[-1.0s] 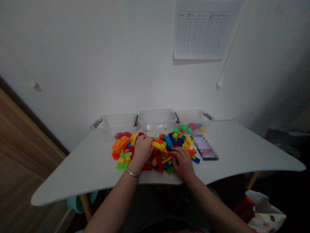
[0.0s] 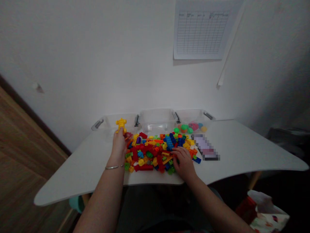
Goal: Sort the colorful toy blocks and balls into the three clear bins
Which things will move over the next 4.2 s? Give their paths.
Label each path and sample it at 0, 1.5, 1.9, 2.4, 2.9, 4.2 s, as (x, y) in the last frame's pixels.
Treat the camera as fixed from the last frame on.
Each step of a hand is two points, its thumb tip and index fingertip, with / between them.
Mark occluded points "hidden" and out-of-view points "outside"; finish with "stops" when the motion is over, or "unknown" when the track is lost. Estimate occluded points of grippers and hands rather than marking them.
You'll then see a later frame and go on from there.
yellow wheeled block: (121, 124) (130, 131) stops
small red block: (140, 148) hidden hidden hidden (137, 141) (126, 124)
left hand: (124, 127)/(124, 131) (149, 152)/(150, 147) (145, 152)/(147, 146) (146, 149)/(148, 143) (141, 143)/(136, 133) (127, 125)/(125, 119)

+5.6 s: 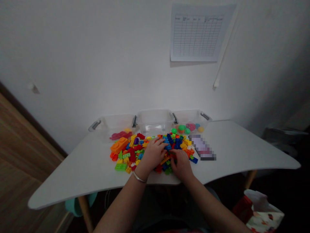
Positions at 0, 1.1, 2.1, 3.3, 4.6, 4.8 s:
light blue wheeled block: (167, 142) (166, 142) (159, 134) (115, 123) (127, 132) (127, 132)
left hand: (164, 150)/(169, 145) (165, 141)/(166, 133) (154, 133)/(152, 125) (116, 126)/(109, 122) (144, 139)/(145, 131) (160, 158)/(161, 148)
right hand: (173, 157)/(170, 151) (173, 157)/(169, 152) (173, 157)/(168, 152) (171, 157)/(167, 157) (174, 156)/(171, 148) (174, 156)/(172, 147)

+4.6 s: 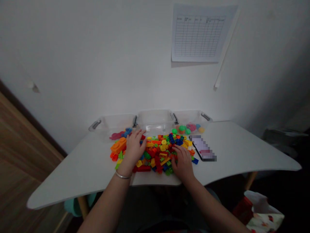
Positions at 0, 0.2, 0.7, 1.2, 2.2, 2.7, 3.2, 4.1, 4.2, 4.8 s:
dark blue wheeled block: (179, 141) (179, 141) (179, 146) (179, 148) (166, 152) (162, 153) (160, 155) (117, 123) (116, 122) (119, 131)
left hand: (145, 139)/(145, 131) (161, 159)/(162, 149) (163, 168)/(162, 154) (161, 165)/(162, 153) (161, 166)/(162, 152) (159, 161)/(158, 147) (156, 158)/(161, 149) (115, 126)/(116, 129) (112, 125)/(117, 129) (118, 127)/(121, 129)
right hand: (175, 157)/(172, 149) (175, 157)/(172, 148) (177, 150)/(178, 144) (179, 149)/(179, 148) (169, 159)/(168, 158) (168, 160)/(166, 158) (167, 160)/(165, 159) (170, 160)/(167, 157) stops

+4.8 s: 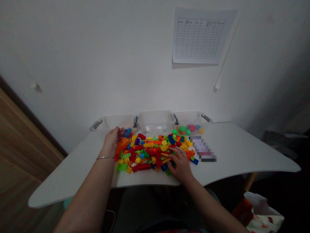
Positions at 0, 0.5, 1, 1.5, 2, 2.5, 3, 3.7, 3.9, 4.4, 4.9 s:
red wheeled block: (141, 137) (141, 137) (142, 136) (141, 135) (142, 133) (146, 129) (116, 125) hidden hidden hidden hidden
left hand: (119, 127)/(121, 129) (143, 139)/(146, 138) (143, 139)/(146, 137) (143, 139)/(145, 137) (143, 137)/(142, 133) (143, 130)/(141, 127) (117, 127)/(112, 125) (119, 130)/(112, 126) (121, 130)/(116, 126) (153, 156)/(152, 146) (157, 164)/(156, 153)
right hand: (170, 161)/(167, 157) (170, 161)/(167, 158) (170, 161)/(167, 157) (170, 161)/(166, 157) (171, 161)/(166, 157) (170, 160)/(166, 157) (171, 161)/(167, 157) (170, 161)/(166, 157) (170, 161)/(166, 157) (171, 160)/(167, 156) (174, 149)/(173, 143)

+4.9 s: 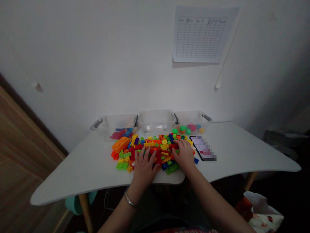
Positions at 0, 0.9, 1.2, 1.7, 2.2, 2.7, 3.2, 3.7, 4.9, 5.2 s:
long dark blue block: (171, 138) (172, 138) (171, 141) (163, 158) (159, 153) (132, 136) (118, 124) hidden hidden hidden
left hand: (157, 163)/(156, 152) (156, 161)/(156, 152) (157, 161)/(156, 151) (156, 161)/(158, 151) (151, 156)/(154, 151) (131, 142)/(128, 140) (116, 127)/(119, 129) (123, 129)/(123, 128) (135, 153)/(130, 147) (136, 151)/(130, 145)
right hand: (174, 148)/(173, 142) (175, 141)/(173, 140) (177, 144)/(175, 143) (171, 162)/(169, 164) (169, 159)/(167, 151) (165, 160)/(164, 151) (165, 162)/(163, 153) stops

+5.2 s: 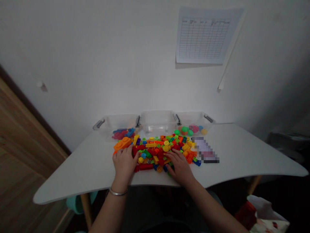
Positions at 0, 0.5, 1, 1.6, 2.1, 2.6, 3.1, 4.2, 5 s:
red wheeled block: (135, 152) (135, 151) (136, 148) (133, 138) (124, 125) (132, 128) hidden hidden hidden
small red block: hidden hidden hidden (141, 148) (141, 148) (141, 148) (141, 148) (140, 140) (126, 127)
left hand: (138, 152)/(132, 145) (139, 151)/(134, 146) (139, 148)/(137, 141) (132, 138)/(126, 133) (123, 128)/(119, 129) (127, 127)/(122, 126) (142, 139)/(142, 136) (141, 142)/(140, 138) (125, 129)/(124, 124)

